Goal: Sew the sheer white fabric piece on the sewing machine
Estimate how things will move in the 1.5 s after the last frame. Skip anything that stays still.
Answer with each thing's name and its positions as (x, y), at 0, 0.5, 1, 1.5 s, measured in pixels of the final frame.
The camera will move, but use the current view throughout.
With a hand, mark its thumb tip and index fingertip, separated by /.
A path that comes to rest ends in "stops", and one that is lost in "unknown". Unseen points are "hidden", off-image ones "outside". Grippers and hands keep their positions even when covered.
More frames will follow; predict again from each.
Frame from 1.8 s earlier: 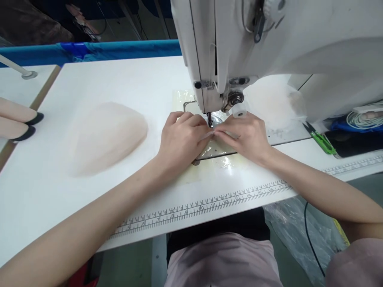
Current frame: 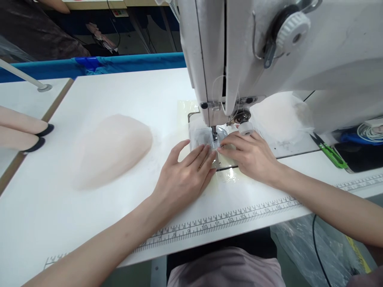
sheer white fabric piece: (205, 140) (204, 136) (203, 136) (169, 193)
left hand: (213, 166)/(219, 153) (214, 162)/(217, 148) (204, 146)/(206, 136) (166, 173)/(174, 180)
right hand: (236, 146)/(220, 150) (234, 143)/(219, 145) (235, 142)/(222, 141) (185, 201)/(176, 180)

